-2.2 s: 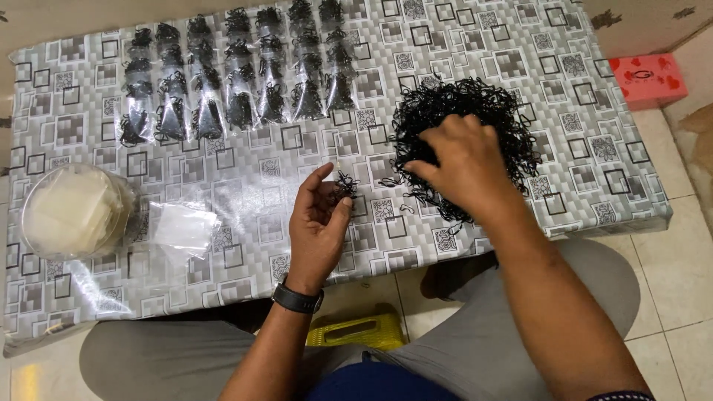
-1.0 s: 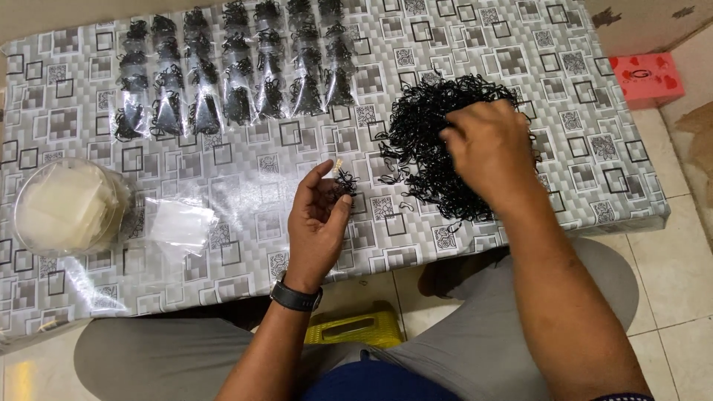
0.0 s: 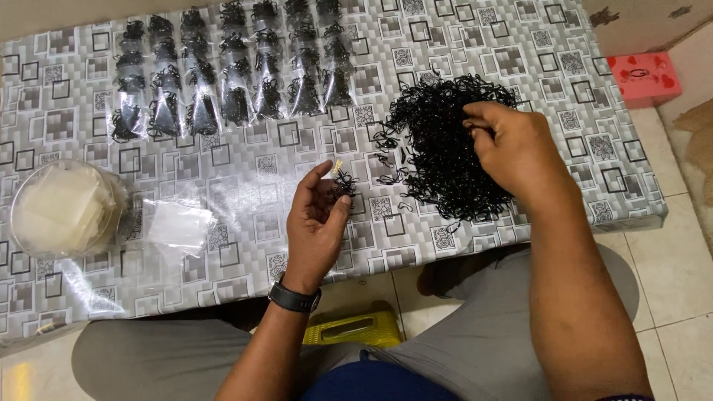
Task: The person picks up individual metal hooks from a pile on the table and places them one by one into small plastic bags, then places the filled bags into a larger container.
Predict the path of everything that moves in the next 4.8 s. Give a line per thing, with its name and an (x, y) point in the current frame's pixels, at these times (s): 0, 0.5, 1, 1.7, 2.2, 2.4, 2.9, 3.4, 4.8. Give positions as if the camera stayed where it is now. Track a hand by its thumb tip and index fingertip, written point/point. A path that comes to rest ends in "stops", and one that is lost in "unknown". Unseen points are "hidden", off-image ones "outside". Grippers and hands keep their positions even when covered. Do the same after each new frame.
small clear plastic bag filled with black hooks: (339, 189) (338, 189) (341, 188) (359, 197) (364, 195) (363, 192) (365, 197) (363, 192) (369, 198)
small black metal hook: hidden hidden (462, 132) (442, 142) (376, 169) (375, 171) (371, 182) hidden hidden
left hand: (343, 199)/(325, 163) (343, 199)/(327, 163) (343, 199)/(327, 163) (360, 207)/(356, 167) (362, 206)/(359, 164) (361, 204)/(356, 162) (369, 207)/(360, 167) (367, 201)/(358, 173) (376, 209)/(371, 180)
right hand: (474, 139)/(461, 122) (481, 139)/(475, 130) (472, 148)/(455, 126) (450, 151)/(446, 141) (385, 170)/(378, 175) (384, 172)/(378, 175) (381, 181)/(378, 178) (397, 171)/(388, 162) (381, 173)/(375, 168)

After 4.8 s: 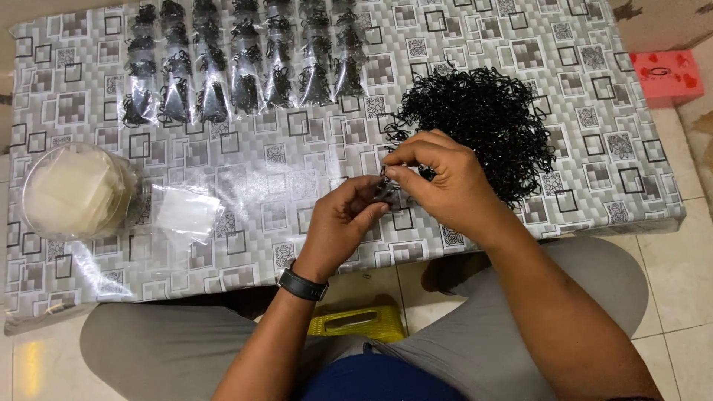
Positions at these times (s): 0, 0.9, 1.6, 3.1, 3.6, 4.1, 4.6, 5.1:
small clear plastic bag filled with black hooks: (379, 194) (370, 189) (371, 188) (370, 186) (363, 189) (372, 193) stops
small black metal hook: hidden hidden hidden hidden hidden (444, 147) (383, 180) (384, 185)
left hand: (385, 205)/(381, 176) (367, 188)/(367, 178) (376, 197)/(369, 178) (375, 197)/(371, 183) (377, 202)/(368, 178) (380, 204)/(376, 180) (384, 207)/(383, 183) (386, 206)/(382, 178)
right hand: (392, 169)/(386, 164) (441, 165)/(440, 158) (452, 154)/(446, 147) (449, 137)/(442, 133) (459, 171)/(458, 156) (455, 153)/(448, 146) (392, 178)/(384, 177) (392, 184)/(387, 184)

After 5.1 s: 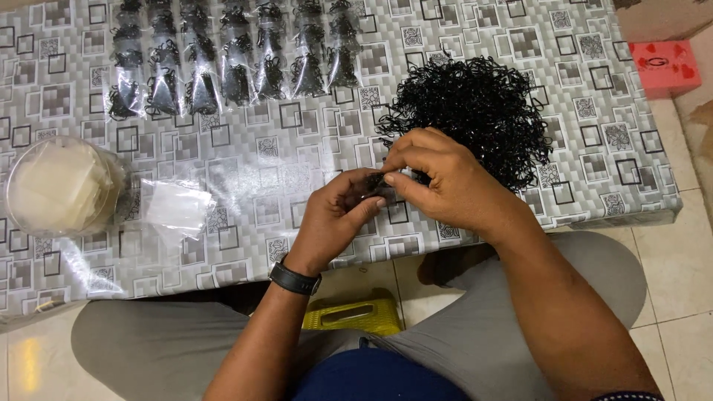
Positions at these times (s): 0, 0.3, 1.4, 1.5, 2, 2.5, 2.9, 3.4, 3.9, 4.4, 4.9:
small clear plastic bag filled with black hooks: (373, 187) (375, 185) (364, 176) (355, 175) (279, 162) (150, 110) (147, 110) (145, 107) (144, 103) (133, 91) (131, 100)
left hand: (382, 199)/(379, 170) (378, 196)/(378, 171) (355, 178)/(356, 164) (345, 174)/(345, 156) (252, 162)/(257, 150) (124, 97)/(123, 85) (112, 94)/(119, 81) (114, 95)/(104, 71) (155, 125)/(122, 90) (174, 121)/(150, 95) (263, 197)/(260, 181)
right hand: (389, 176)/(384, 176) (390, 178)/(380, 174) (382, 182)/(376, 177) (379, 182)/(372, 173) (372, 166)/(376, 142) (346, 199)/(344, 180) (344, 193)/(341, 176) (345, 194)/(342, 176) (350, 192)/(345, 176) (350, 182)/(355, 154) (367, 176)/(375, 149)

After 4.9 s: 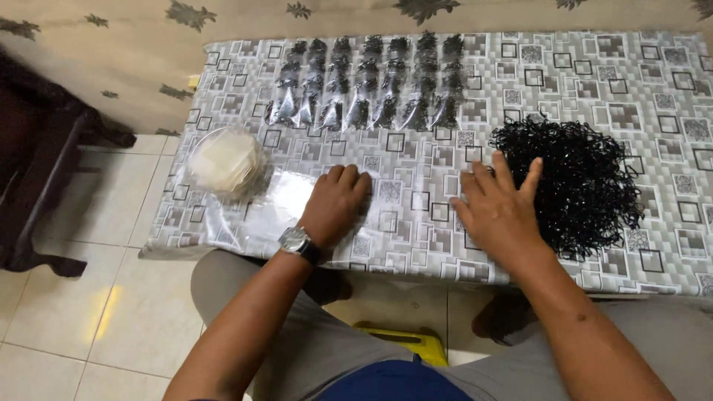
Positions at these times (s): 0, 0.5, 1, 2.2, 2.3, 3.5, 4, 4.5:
small empty clear plastic bag: hidden (278, 199) (289, 205) (427, 198) (447, 198) (483, 184) (484, 185) (500, 183)
left hand: (362, 198)/(364, 184) (326, 200)/(321, 184) (295, 211)/(290, 218) (418, 180)/(414, 175) (433, 188)/(428, 182) unknown
right hand: (456, 197)/(467, 177) (519, 173)/(517, 169) (560, 163)/(558, 161) (459, 197)/(458, 178) (467, 186)/(463, 186) (496, 177)/(487, 155) (501, 173)/(496, 173) (501, 178)/(503, 172)

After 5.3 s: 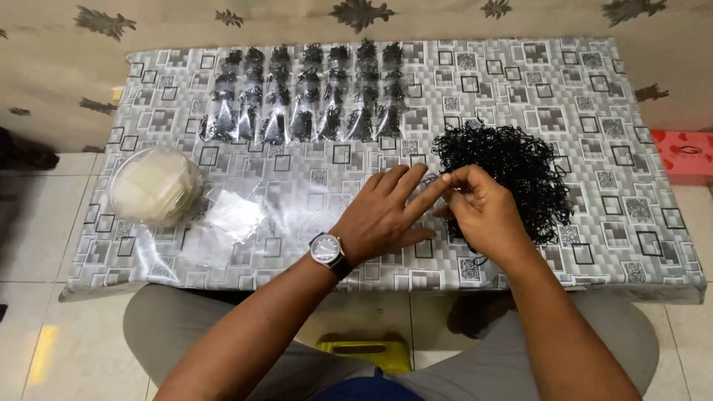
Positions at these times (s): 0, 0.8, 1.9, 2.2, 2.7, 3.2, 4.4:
small empty clear plastic bag: (438, 192) (421, 204) (414, 205) (410, 204) (389, 198) stops
left hand: (430, 230)/(445, 180) (414, 219)/(414, 171) (418, 224)/(416, 176) (412, 217)/(409, 177) (404, 203)/(387, 168) (405, 203)/(391, 170) (405, 204)/(393, 173)
right hand: (447, 196)/(441, 190) (429, 200)/(426, 197) (420, 206)/(400, 202) (423, 208)/(408, 198) (474, 184)/(474, 178) (489, 211)/(490, 187) (479, 184)/(473, 169)

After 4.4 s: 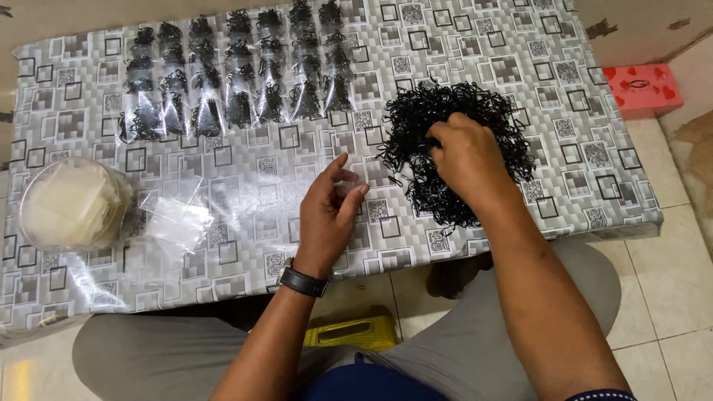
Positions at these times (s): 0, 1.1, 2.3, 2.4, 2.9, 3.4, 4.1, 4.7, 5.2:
right hand: (438, 152)/(430, 136) (478, 142)/(465, 134) (517, 141)/(501, 125) (516, 145)/(502, 124) (439, 151)/(436, 145) (486, 143)/(469, 136) (474, 129)/(468, 118) (455, 131)/(446, 125) (459, 157)/(456, 138)

